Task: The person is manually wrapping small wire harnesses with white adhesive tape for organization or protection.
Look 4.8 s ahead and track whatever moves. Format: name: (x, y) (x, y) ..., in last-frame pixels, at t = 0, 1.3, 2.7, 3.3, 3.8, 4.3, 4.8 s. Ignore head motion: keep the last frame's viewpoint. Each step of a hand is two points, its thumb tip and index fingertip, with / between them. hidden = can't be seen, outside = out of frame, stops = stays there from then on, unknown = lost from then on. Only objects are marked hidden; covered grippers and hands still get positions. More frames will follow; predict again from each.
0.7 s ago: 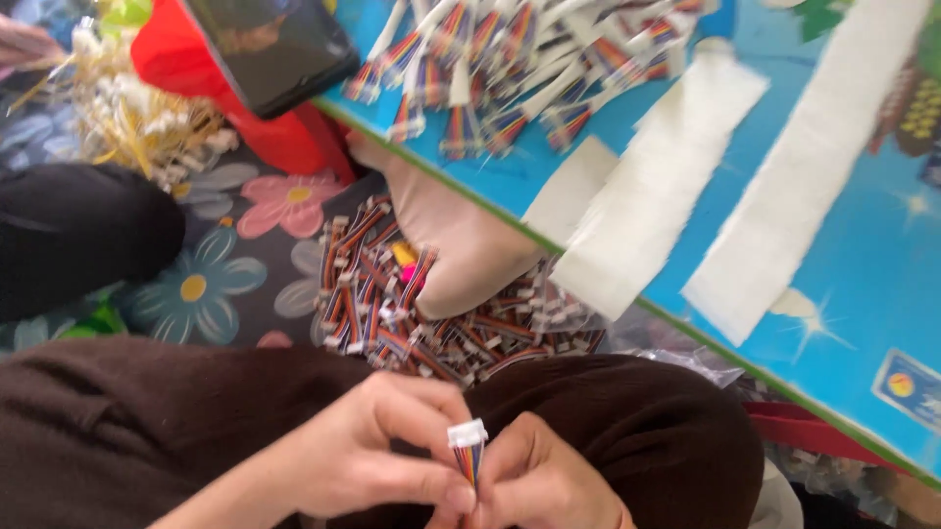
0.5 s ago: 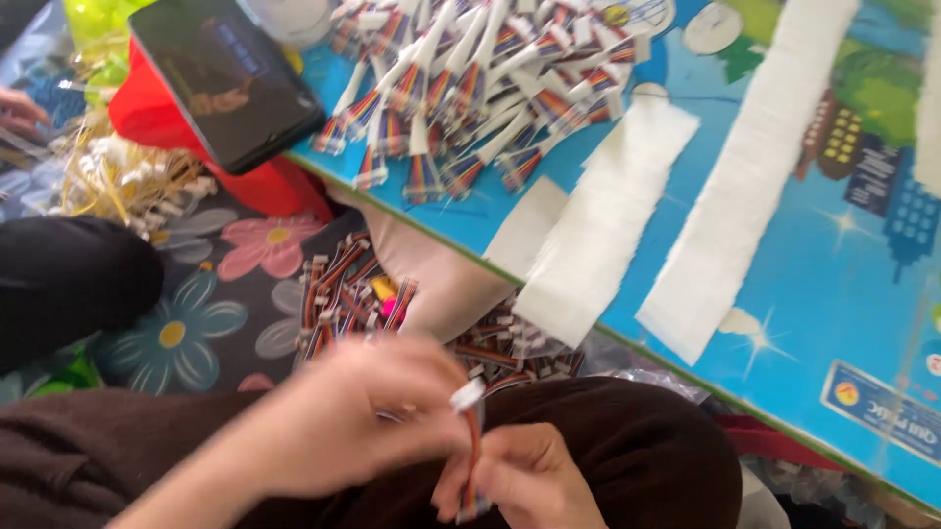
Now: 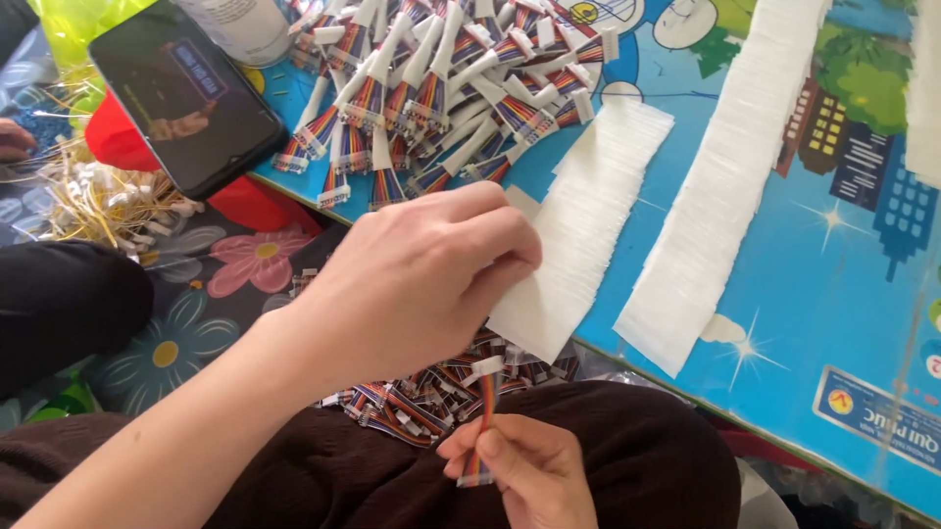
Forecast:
multicolored wire harness with white connectors: (485, 417) (673, 434) (490, 389) (440, 438) (423, 451) (420, 472) (425, 469)
piece of white adhesive tape: (531, 325) (528, 360) (471, 402) (437, 401) (434, 440) (429, 466) (432, 462)
left hand: (521, 262)/(515, 262) (522, 444)/(530, 433) (481, 413)/(465, 431) (396, 427)/(425, 438) (399, 476)/(393, 472) (386, 483)/(373, 488) (394, 466)/(391, 463)
right hand: (486, 438)/(459, 439) (643, 441)/(633, 429) (504, 444)/(469, 398) (443, 459)/(449, 444) (444, 465)/(433, 445) (441, 485)/(428, 452) (424, 496)/(420, 468)

